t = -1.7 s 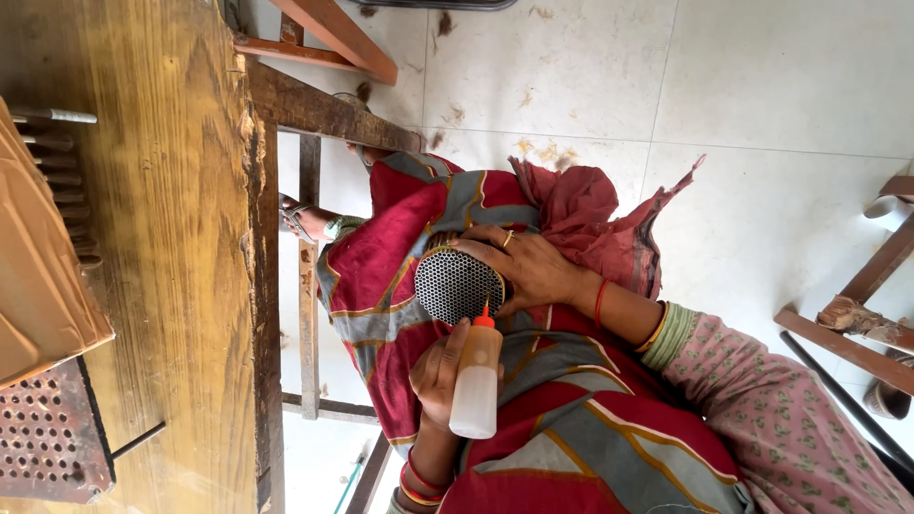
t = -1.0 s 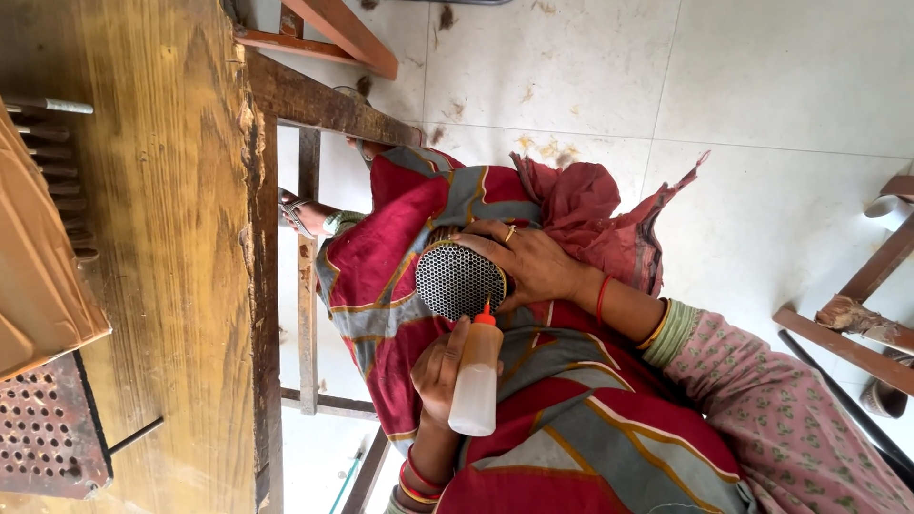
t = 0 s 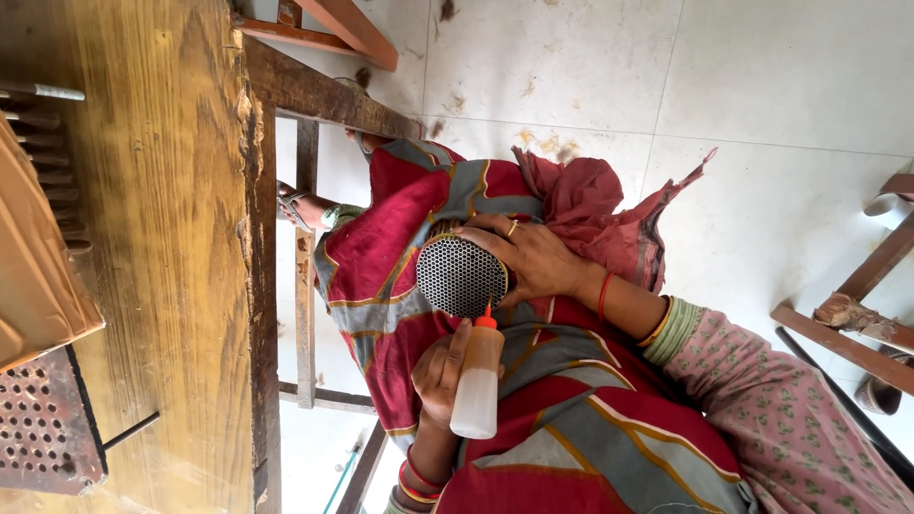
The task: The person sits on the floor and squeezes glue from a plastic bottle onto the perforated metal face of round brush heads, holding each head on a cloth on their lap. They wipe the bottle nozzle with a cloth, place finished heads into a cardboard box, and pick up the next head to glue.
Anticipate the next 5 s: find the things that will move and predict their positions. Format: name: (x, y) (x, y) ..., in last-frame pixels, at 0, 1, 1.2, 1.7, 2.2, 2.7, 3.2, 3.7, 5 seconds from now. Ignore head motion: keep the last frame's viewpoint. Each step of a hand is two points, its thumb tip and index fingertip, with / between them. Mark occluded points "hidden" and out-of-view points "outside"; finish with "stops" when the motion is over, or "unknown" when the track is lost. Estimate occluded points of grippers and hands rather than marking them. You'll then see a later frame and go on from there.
plastic glue bottle with orange nozzle: (477, 378) (476, 384) (476, 387) (476, 389) (478, 394) (460, 355) (468, 349) (469, 351) (472, 358)
left hand: (503, 357)/(463, 323) (504, 363)/(464, 328) (503, 367)/(462, 331) (502, 368)/(463, 335) (499, 375)/(461, 340) (493, 339)/(452, 306) (494, 328)/(462, 301) (494, 331)/(469, 310) (495, 340)/(467, 315)

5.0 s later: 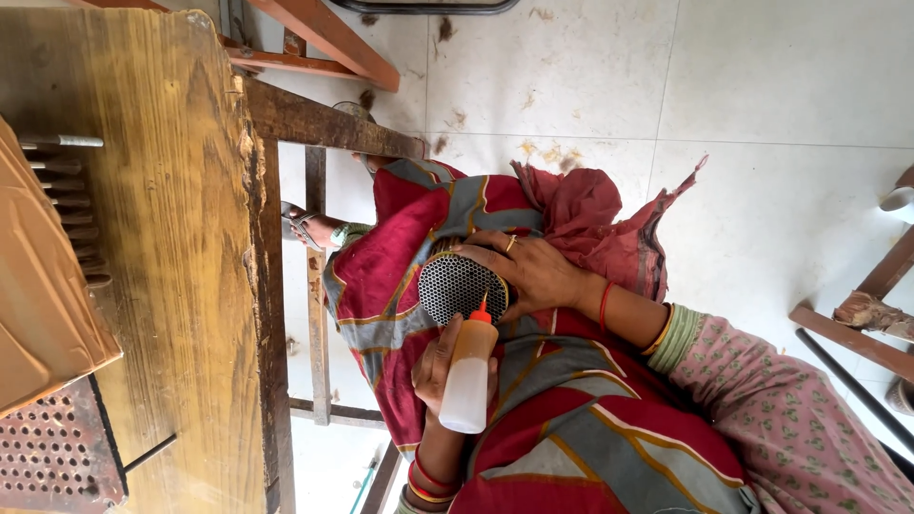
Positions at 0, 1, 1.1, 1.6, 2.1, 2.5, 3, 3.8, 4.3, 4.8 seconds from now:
plastic glue bottle with orange nozzle: (470, 371) (471, 376) (471, 376) (471, 377) (473, 380) (473, 384) (474, 387) (470, 395) stops
left hand: (493, 352)/(464, 328) (494, 356)/(469, 336) (494, 355)/(468, 334) (495, 356)/(461, 331) (497, 361)/(460, 332) (498, 363)/(460, 335) (498, 365)/(460, 335) (497, 373)/(457, 341) stops

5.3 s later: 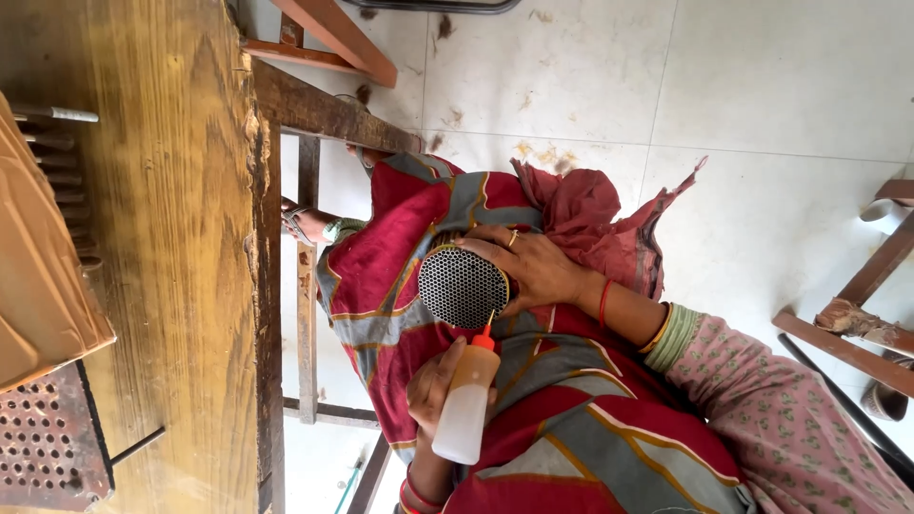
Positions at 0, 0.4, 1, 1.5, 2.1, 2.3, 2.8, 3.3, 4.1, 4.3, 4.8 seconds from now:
plastic glue bottle with orange nozzle: (467, 398) (487, 366) (492, 369) (471, 361) (478, 362) (479, 361) (476, 364) (476, 368) (475, 372) stops
left hand: (500, 382)/(458, 341) (514, 348)/(471, 311) (515, 352)/(476, 319) (499, 342)/(466, 317) (502, 341)/(463, 315) (503, 341)/(462, 315) (501, 343)/(462, 319) (500, 348)/(460, 320) (498, 350)/(460, 325) stops

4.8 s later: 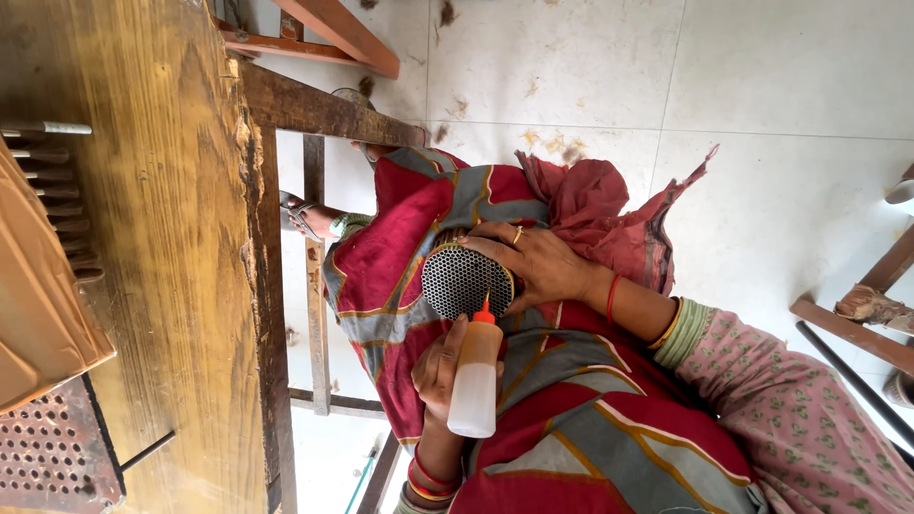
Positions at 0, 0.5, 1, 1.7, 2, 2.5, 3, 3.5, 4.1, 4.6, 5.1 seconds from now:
plastic glue bottle with orange nozzle: (476, 376) (477, 377) (478, 381) (477, 383) (474, 387) (473, 389) (473, 390) (473, 393) (472, 402) (461, 405) (456, 345)
left hand: (502, 354)/(462, 326) (503, 355)/(461, 326) (504, 359)/(461, 329) (501, 361)/(460, 329) (501, 366)/(460, 333) (501, 368)/(459, 334) (500, 371)/(459, 337) (498, 375)/(458, 341) (498, 379)/(458, 347) (489, 383)/(457, 355) (489, 327)/(450, 295)

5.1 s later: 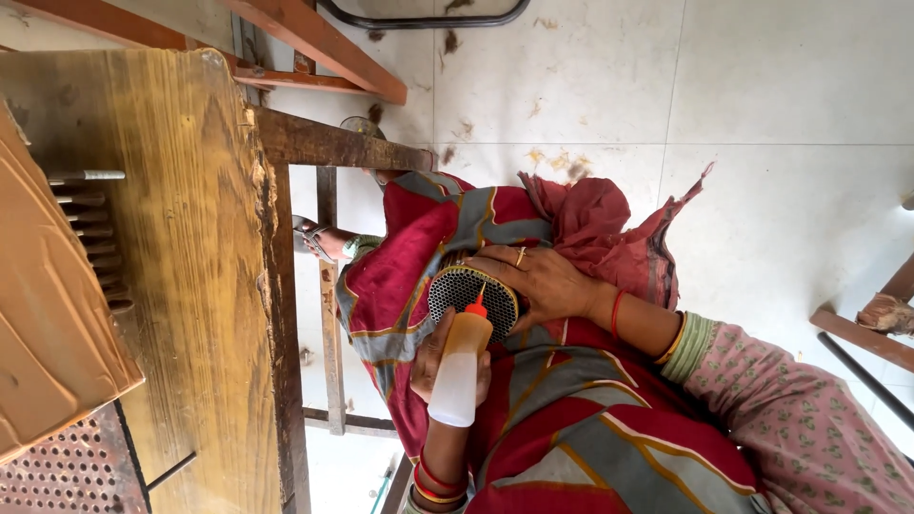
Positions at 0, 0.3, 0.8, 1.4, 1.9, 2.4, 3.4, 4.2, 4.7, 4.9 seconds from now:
plastic glue bottle with orange nozzle: (460, 366) (469, 365) (471, 368) (471, 378) (473, 381) (475, 383) (474, 390) (474, 388) (475, 391) (473, 397)
left hand: (491, 347)/(453, 317) (492, 343)/(464, 324) (494, 348)/(463, 328) (497, 356)/(464, 334) (498, 359)/(465, 337) (500, 361)/(462, 336) (500, 368)/(461, 341) (498, 367)/(458, 341) (499, 370)/(458, 343) (501, 378)/(457, 343)

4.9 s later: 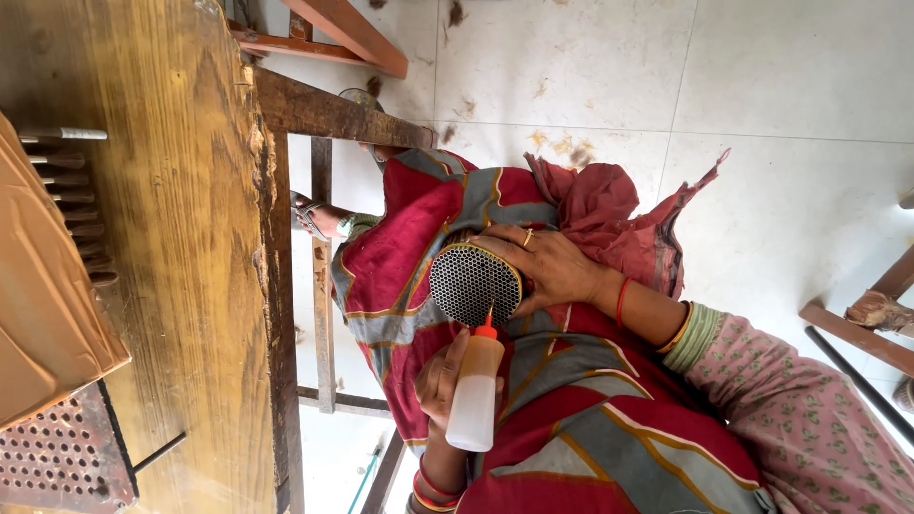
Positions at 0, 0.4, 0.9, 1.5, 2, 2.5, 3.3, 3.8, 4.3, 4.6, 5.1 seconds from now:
plastic glue bottle with orange nozzle: (476, 387) (477, 386) (479, 387) (477, 394) (476, 395) (476, 396) (472, 403) (430, 401) (408, 326) (452, 352) (472, 341)
left hand: (505, 369)/(461, 332) (502, 367)/(461, 334) (504, 370)/(463, 337) (504, 376)/(462, 341) (503, 376)/(461, 342) (503, 378)/(461, 344) (501, 387)/(460, 351) (458, 387)/(431, 350) (411, 327)/(421, 289) (477, 340)/(449, 300) (496, 325)/(470, 304)

